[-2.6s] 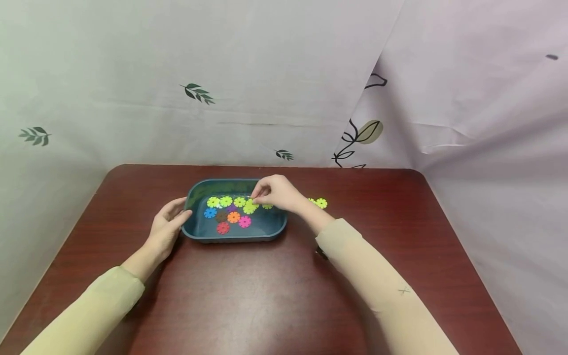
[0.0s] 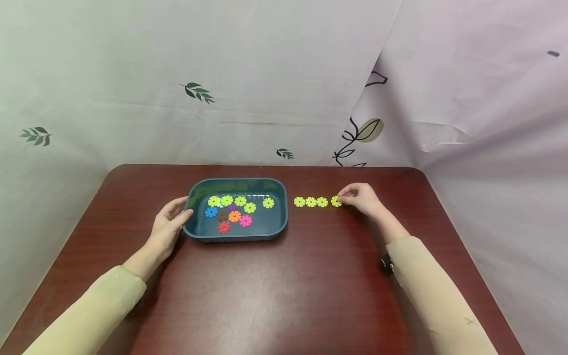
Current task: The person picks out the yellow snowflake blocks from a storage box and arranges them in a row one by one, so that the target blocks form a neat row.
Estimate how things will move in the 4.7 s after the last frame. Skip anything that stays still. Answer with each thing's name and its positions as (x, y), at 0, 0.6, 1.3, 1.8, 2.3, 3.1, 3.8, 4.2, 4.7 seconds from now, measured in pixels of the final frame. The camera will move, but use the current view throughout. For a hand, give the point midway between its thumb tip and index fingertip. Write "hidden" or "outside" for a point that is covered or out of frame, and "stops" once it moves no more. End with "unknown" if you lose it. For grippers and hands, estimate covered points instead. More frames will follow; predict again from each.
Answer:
right hand: (336, 199) (335, 200) (334, 200) (334, 199) (329, 194) (298, 185) (272, 185) (258, 189) (244, 193)

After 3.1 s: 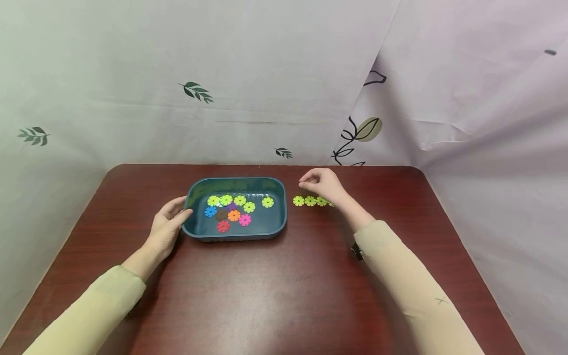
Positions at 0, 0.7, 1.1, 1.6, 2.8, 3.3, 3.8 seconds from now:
right hand: (297, 184) (271, 184) (257, 188) (243, 192) (209, 198) (202, 200) (203, 202)

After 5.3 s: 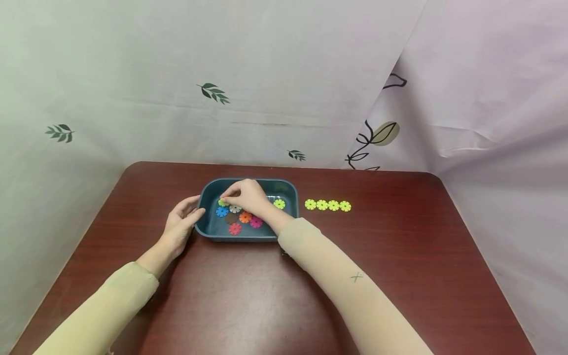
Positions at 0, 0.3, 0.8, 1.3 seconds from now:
yellow snowflake block: (224, 201) (223, 201) (236, 201) (252, 197)
right hand: (214, 201) (214, 198) (227, 198) (243, 194)

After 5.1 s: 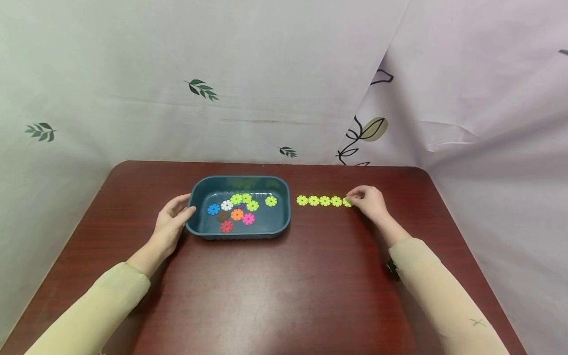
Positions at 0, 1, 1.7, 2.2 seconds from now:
right hand: (345, 198) (342, 191) (313, 174) (283, 172)

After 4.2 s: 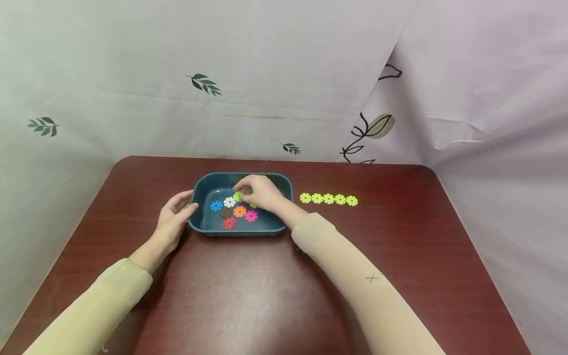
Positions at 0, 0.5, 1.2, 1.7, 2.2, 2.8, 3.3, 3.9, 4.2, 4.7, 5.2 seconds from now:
yellow snowflake block: (239, 196) (239, 196) (239, 197) (236, 198) (235, 192) (255, 185) (281, 181) (313, 180) (331, 180) (357, 184) (365, 194)
right hand: (230, 194) (229, 197) (231, 198) (227, 197) (227, 192) (248, 182) (275, 178) (309, 175) (329, 175) (357, 180) (364, 189)

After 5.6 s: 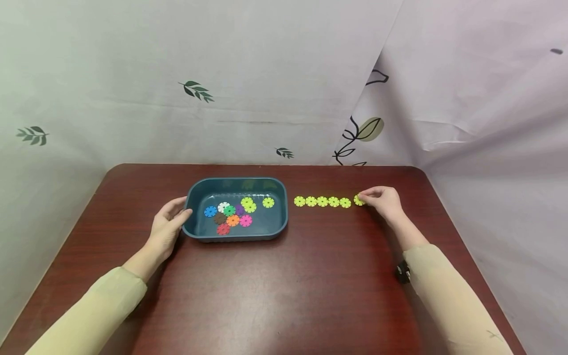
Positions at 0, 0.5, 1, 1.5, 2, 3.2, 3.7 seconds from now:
right hand: (358, 196) (356, 199) (356, 200) (355, 201) (356, 200) (324, 175) (298, 171)

